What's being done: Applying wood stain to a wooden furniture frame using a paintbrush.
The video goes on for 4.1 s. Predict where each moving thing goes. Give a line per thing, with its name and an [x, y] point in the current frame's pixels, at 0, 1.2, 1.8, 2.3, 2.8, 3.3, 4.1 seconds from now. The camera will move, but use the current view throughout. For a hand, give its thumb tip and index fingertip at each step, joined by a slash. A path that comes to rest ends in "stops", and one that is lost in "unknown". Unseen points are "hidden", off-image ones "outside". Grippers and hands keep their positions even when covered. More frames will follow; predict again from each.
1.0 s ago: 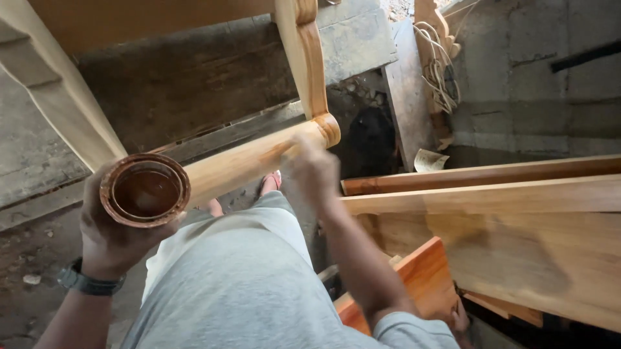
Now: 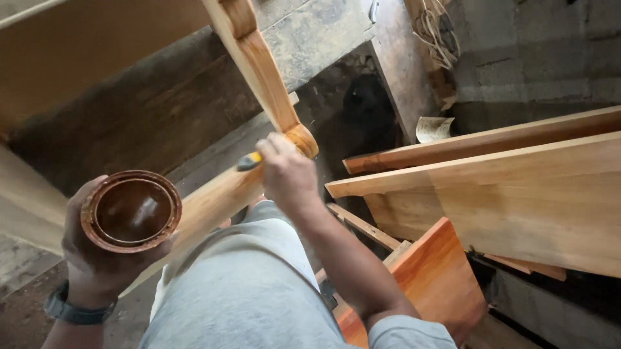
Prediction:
open can of brown wood stain: [131, 211] [118, 195] outside [6, 289] [15, 296] [32, 293] outside
paintbrush with yellow and gray handle: [255, 159] [226, 149] [236, 125] [222, 115] [222, 125] [229, 120] [191, 162]
left hand: [170, 243]/[103, 184] [162, 220]/[89, 165] [69, 232]/outside [69, 284]/outside [76, 291]/outside [88, 290]/outside [44, 317]/outside
right hand: [275, 162]/[263, 155] [249, 156]/[245, 151] [257, 140]/[244, 132] [240, 124]/[227, 122] [236, 130]/[240, 126] [238, 126]/[245, 117] [187, 166]/[190, 161]

